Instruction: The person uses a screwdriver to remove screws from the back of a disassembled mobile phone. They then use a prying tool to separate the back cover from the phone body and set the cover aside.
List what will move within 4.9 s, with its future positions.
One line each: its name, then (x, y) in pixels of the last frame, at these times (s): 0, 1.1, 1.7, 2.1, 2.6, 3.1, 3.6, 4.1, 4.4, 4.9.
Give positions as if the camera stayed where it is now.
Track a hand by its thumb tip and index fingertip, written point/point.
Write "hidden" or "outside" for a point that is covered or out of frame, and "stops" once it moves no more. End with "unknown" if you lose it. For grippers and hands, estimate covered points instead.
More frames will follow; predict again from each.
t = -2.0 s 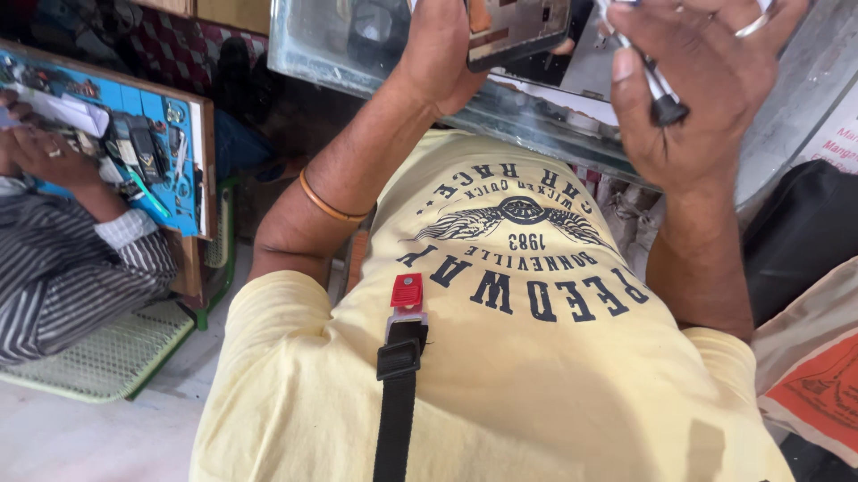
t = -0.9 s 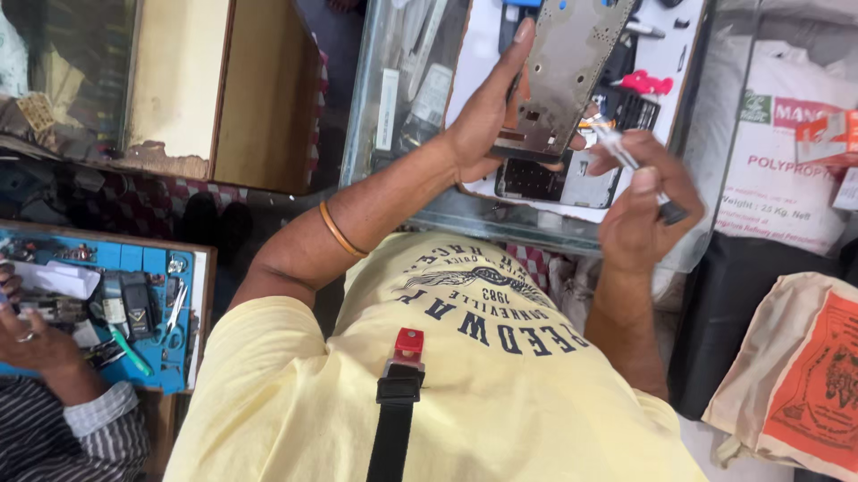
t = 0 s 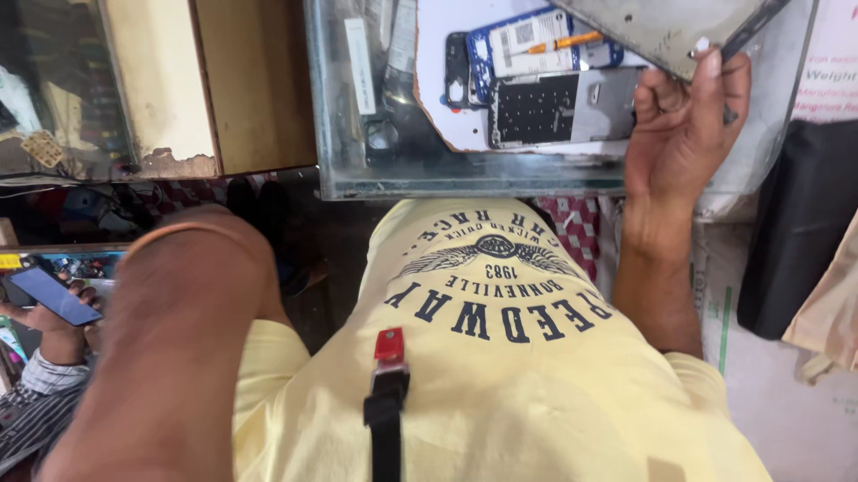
gray metal phone frame: (677, 24) (724, 32) outside (524, 16) (492, 54) (508, 67) (510, 72) (511, 73) (511, 70) (518, 58)
silver screwdriver with black cap: (716, 87) (781, 72) (658, 102) (584, 118) (625, 114) (581, 84) (587, 67) (565, 74) (558, 66) (521, 80)
left hand: (221, 133)/(258, 106) (210, 186)/(179, 156) (326, 94)/(227, 20) (476, 42)/outside (466, 25)/outside (484, 46)/(491, 5) (484, 50)/(491, 7) (493, 55)/outside stops
right hand: (722, 50)/(705, 47) (747, 51)/(742, 32) (636, 84)/(645, 61) (565, 103)/(568, 81) (624, 111)/(631, 80) (564, 78)/(573, 46) (574, 60)/(576, 27) (549, 75)/(547, 40) (542, 74)/(542, 34) (507, 92)/(504, 63)

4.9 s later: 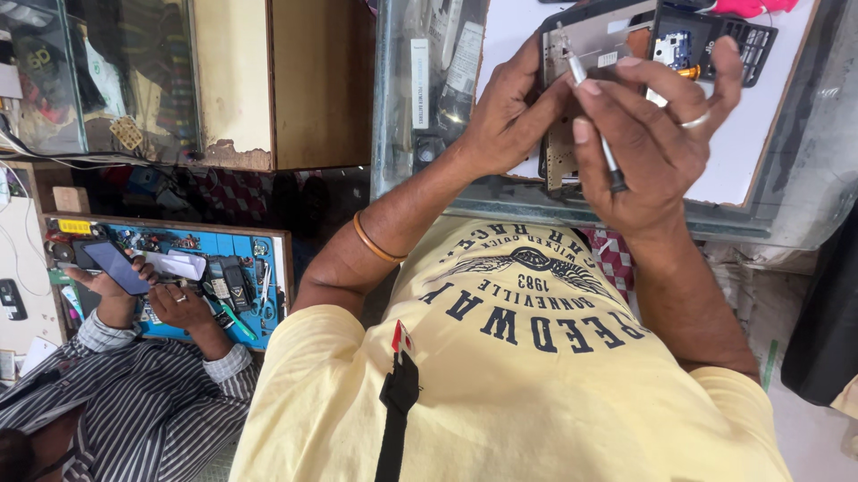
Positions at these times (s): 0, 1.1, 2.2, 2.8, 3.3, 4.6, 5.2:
gray metal phone frame: (590, 87) (572, 83) (533, 85) (508, 98) (525, 107) (542, 106) (549, 107)
silver screwdriver with black cap: (593, 110) (656, 106) (596, 191) (564, 206) (513, 202) (605, 100) (605, 107)
left hand: (565, 84)/(573, 33) (544, 55)/(551, 30) (478, 38)/(509, 53) (477, 39)/(559, 54) (486, 48)/(580, 75) (528, 28)/(591, 59) (521, 45)/(570, 44)
right hand: (577, 120)/(578, 92) (654, 114)/(643, 78) (585, 187)/(583, 173) (547, 205)/(544, 190) (504, 209)/(493, 193) (592, 86)/(591, 68) (591, 96)/(589, 75)

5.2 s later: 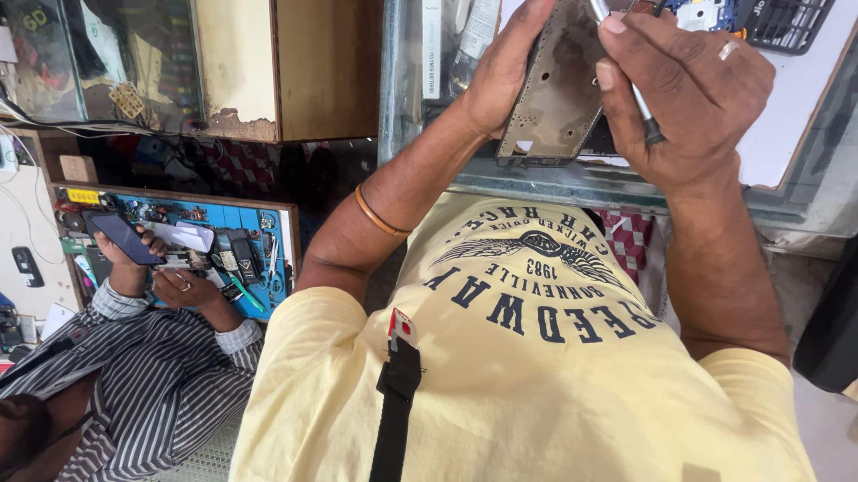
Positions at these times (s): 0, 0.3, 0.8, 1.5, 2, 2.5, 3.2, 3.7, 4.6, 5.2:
gray metal phone frame: (563, 74) (566, 75) (562, 70) (556, 62) (533, 60) (535, 64) (567, 83) (555, 75) (562, 80) (566, 84)
silver screwdriver with black cap: (627, 74) (639, 71) (646, 72) (683, 62) (611, 155) (551, 192) (623, 87) (664, 102) (562, 199) (630, 92)
left hand: (534, 2)/(589, 1) (538, 4)/(601, 17) outside/(599, 19) outside outside/(565, 7) outside/(568, 8) (536, 5)/(597, 15) (510, 5)/(578, 18) unknown
right hand: (611, 60)/(610, 35) (624, 53)/(622, 21) (632, 61)/(638, 28) (667, 35)/(661, 14) (605, 156)/(603, 143) (542, 189)/(536, 172) (626, 72)/(614, 43) (660, 84)/(647, 56) (548, 189)/(543, 178) (626, 60)/(613, 32)

